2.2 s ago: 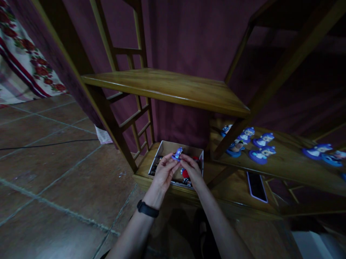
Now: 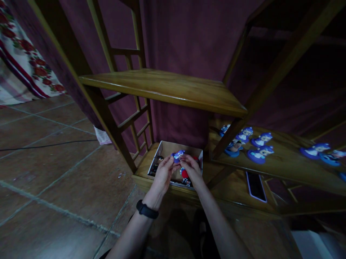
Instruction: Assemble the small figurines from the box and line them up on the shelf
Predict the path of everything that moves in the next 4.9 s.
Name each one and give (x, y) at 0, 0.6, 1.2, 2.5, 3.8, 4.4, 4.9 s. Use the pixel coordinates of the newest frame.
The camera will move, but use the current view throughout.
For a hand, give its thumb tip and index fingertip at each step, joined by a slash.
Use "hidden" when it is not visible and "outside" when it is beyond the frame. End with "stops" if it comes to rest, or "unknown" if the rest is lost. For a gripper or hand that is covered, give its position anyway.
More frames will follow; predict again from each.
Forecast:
left hand: (174, 158)/(176, 156) (171, 157)/(178, 160) (174, 160)/(175, 159) (174, 159)/(176, 161) (171, 159)/(178, 166) (172, 159)/(177, 165) (176, 161)/(176, 161)
right hand: (181, 162)/(181, 157) (177, 165)/(177, 156) (177, 165)/(177, 158) (183, 159)/(178, 162) (181, 160)/(177, 165) stops

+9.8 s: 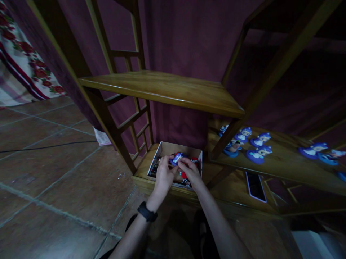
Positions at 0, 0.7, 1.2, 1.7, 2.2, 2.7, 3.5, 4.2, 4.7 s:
right hand: (179, 163)/(177, 161) (180, 163)/(179, 158) (180, 163)/(178, 159) (180, 163)/(178, 158) (181, 163)/(179, 158) (182, 163)/(178, 159) (180, 164)/(179, 154) stops

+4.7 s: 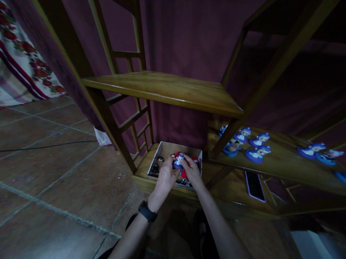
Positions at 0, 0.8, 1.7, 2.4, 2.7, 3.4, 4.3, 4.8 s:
purple and white figurine on a round purple base: (178, 160) (178, 161) (178, 163) (177, 161) (176, 161) (174, 160) (179, 162) (199, 180)
right hand: (182, 160)/(180, 154) (181, 162)/(179, 156) (184, 166)/(182, 158) (184, 164)/(182, 157) (184, 165)/(182, 157) (182, 163)/(181, 157) (181, 165)/(179, 158) (202, 183)/(199, 171)

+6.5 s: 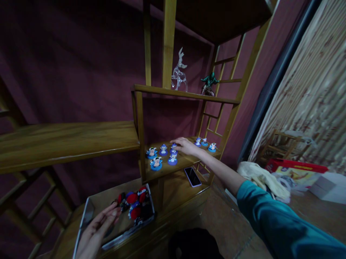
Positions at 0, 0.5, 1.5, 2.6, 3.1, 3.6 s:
round red base: (132, 199) (132, 199) (127, 203) (79, 226) (77, 226) (92, 221)
small dark and white figurine without a base: hidden hidden hidden (124, 213) (119, 222) (111, 214)
left hand: (117, 212)/(118, 204) (111, 213)/(112, 207) (87, 229)/(86, 224) (79, 232)/(77, 227) (75, 234)/(72, 229) (91, 226)/(89, 223)
right hand: (175, 148)/(170, 144) (176, 146)/(171, 140) (125, 208)/(123, 199) (128, 208)/(124, 208) (120, 222)/(115, 219) (112, 216)/(112, 211)

